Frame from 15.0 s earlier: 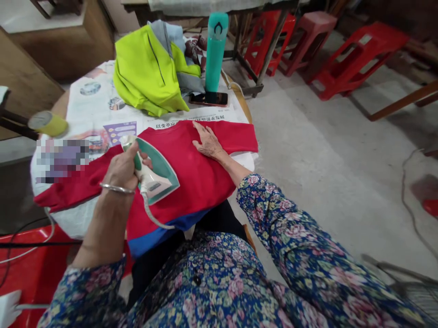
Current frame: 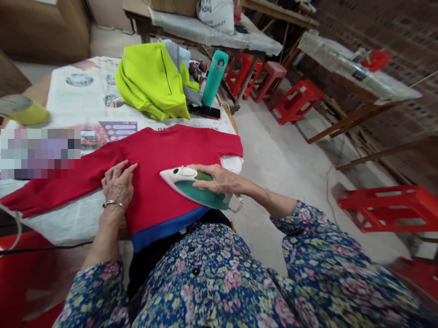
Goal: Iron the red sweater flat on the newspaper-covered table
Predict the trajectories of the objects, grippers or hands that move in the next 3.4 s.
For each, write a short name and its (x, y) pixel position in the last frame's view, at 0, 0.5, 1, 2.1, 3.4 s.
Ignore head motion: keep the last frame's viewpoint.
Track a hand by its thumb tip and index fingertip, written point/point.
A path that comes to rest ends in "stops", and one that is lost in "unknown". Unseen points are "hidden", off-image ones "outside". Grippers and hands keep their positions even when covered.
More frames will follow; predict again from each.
white and teal clothes iron: (198, 186) (173, 190) (218, 194) hidden (175, 169)
left hand: (130, 173)/(136, 166) (124, 180)/(131, 163) (126, 174)/(132, 165) (136, 173)/(133, 166) (120, 178)/(126, 162)
right hand: (190, 186)/(180, 170) (161, 190)/(152, 174) (212, 190)/(202, 176) unknown

